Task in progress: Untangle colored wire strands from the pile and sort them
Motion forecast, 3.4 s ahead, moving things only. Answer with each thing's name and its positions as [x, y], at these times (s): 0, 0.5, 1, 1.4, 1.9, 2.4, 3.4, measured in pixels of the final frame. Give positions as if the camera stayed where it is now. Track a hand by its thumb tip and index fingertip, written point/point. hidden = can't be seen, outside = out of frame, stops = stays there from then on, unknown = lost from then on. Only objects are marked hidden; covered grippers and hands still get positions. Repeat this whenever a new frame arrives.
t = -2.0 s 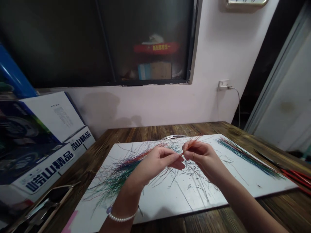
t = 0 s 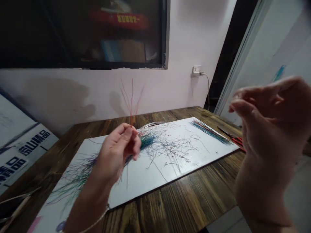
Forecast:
small bunch of red-orange wire strands: [131, 128] [160, 138] [160, 136] [160, 137] [159, 138] [159, 140] [162, 143]
left hand: [137, 129]/[137, 136] [161, 138]/[163, 145] [159, 140]/[158, 146] [158, 138]/[157, 150] [158, 137]/[155, 151] [157, 141]/[156, 151] [164, 140]/[160, 154]
right hand: [238, 100]/[269, 106] [174, 144]/[194, 140] [164, 137]/[175, 139] [162, 139]/[171, 137] [160, 143]/[160, 141] [160, 144]/[158, 143] [167, 145]/[165, 146]

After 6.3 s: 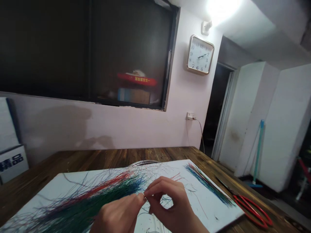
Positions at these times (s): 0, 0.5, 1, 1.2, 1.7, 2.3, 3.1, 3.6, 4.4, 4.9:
small bunch of red-orange wire strands: [145, 197] [143, 202] [144, 211] [145, 208] [145, 202] [145, 197] [140, 214] [139, 196] [145, 205] [144, 207]
right hand: [150, 201]/[145, 202] [150, 211]/[142, 213] [151, 220]/[143, 225] [152, 216]/[143, 218] [153, 206]/[145, 205] [152, 201]/[145, 202] [149, 219]/[137, 220] [148, 200]/[139, 198] [150, 206]/[146, 208] [151, 211]/[144, 214]

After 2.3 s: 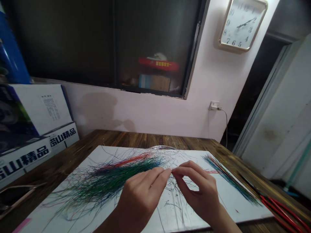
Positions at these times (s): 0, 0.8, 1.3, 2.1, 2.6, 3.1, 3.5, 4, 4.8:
small bunch of red-orange wire strands: [172, 171] [168, 183] [165, 169] [172, 177] [171, 179] [171, 183] [167, 172] [171, 175] [172, 187]
left hand: [164, 181]/[173, 174] [168, 183]/[166, 195] [162, 172]/[164, 178] [167, 181]/[173, 184] [167, 181]/[168, 193] [172, 182]/[168, 193] [160, 176]/[165, 177] [163, 183]/[171, 179] [171, 188]/[170, 201]
right hand: [178, 176]/[173, 175] [176, 189]/[166, 187] [174, 174]/[166, 171] [176, 179]/[173, 179] [177, 184]/[172, 184] [176, 186]/[172, 185] [174, 177]/[170, 169] [176, 179]/[172, 181] [179, 191]/[173, 190]

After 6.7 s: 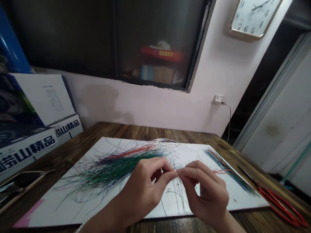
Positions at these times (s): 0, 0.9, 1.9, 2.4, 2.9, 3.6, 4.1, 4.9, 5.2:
small bunch of red-orange wire strands: [176, 172] [177, 169] [173, 166] [175, 170] [175, 177] [174, 189] [173, 177] [170, 169] [167, 166]
left hand: [176, 173]/[173, 183] [169, 173]/[177, 171] [166, 167]/[171, 170] [171, 169]/[175, 170] [175, 178]/[174, 188] [175, 197]/[175, 203] [173, 183]/[171, 188] [168, 171]/[168, 175] [163, 168]/[164, 171]
right hand: [184, 178]/[178, 178] [182, 175]/[180, 178] [178, 170]/[176, 175] [180, 172]/[179, 177] [182, 182]/[176, 185] [186, 190]/[171, 193] [184, 177]/[174, 177] [186, 166]/[174, 170] [191, 165]/[177, 165]

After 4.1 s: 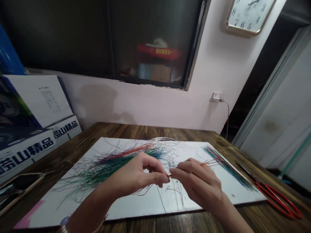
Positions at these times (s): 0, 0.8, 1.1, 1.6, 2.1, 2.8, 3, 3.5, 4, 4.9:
small bunch of red-orange wire strands: [170, 175] [167, 167] [164, 164] [163, 159] [165, 155] [166, 154] [166, 149] [169, 145] [178, 159] [165, 158]
left hand: [170, 180]/[168, 186] [165, 169]/[165, 173] [161, 167]/[162, 169] [158, 162]/[158, 166] [154, 156]/[158, 157] [154, 155]/[155, 158] [151, 152]/[154, 154] [145, 146]/[148, 145] [163, 169]/[170, 188] [170, 161]/[175, 167]
right hand: [181, 174]/[171, 175] [183, 164]/[172, 168] [188, 162]/[175, 163] [189, 157]/[178, 156] [193, 156]/[181, 158] [195, 153]/[187, 154] [194, 149]/[190, 151] [203, 144]/[199, 142] [201, 144]/[196, 141] [193, 145]/[191, 137]

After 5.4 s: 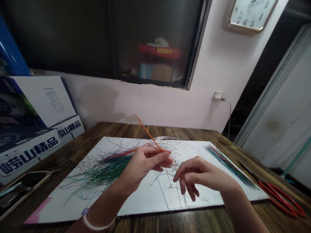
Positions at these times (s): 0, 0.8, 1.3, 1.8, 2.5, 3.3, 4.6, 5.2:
small bunch of red-orange wire strands: [162, 151] [163, 153] [181, 162] [184, 165] [183, 164] [181, 174] [166, 171] [163, 170]
left hand: [171, 153]/[171, 158] [172, 155]/[173, 166] [179, 170]/[184, 185] [184, 168]/[186, 191] [183, 168]/[185, 187] [186, 173]/[186, 178] [176, 167]/[170, 163] [174, 166]/[176, 160]
right hand: [183, 182]/[175, 183] [183, 213]/[174, 192] [187, 157]/[181, 154] [187, 160]/[185, 163] [195, 148]/[188, 152] [180, 166]/[177, 162] [267, 187]/[271, 189] unknown

